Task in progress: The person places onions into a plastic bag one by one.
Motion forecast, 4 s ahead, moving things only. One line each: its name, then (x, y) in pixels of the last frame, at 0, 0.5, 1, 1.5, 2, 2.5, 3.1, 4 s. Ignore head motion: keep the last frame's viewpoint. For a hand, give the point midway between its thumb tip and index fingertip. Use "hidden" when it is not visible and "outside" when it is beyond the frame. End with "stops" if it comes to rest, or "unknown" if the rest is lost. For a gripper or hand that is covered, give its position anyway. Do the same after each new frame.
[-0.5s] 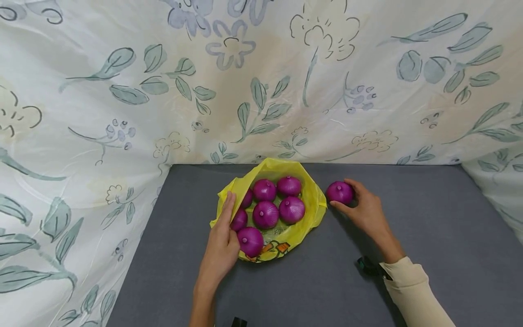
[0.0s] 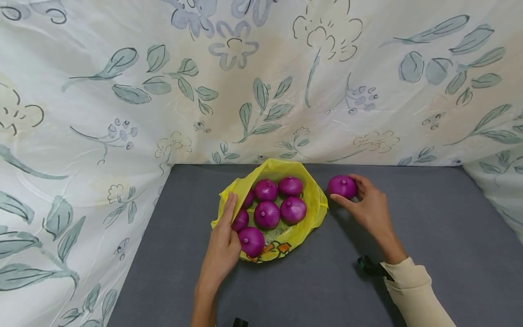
purple onion: (342, 188) (337, 182) (322, 186) (304, 198) (291, 208) (285, 214) (278, 228) (274, 237)
right hand: (344, 187) (338, 181) (323, 186) (304, 198) (291, 209) (284, 216) (277, 228) (272, 237)

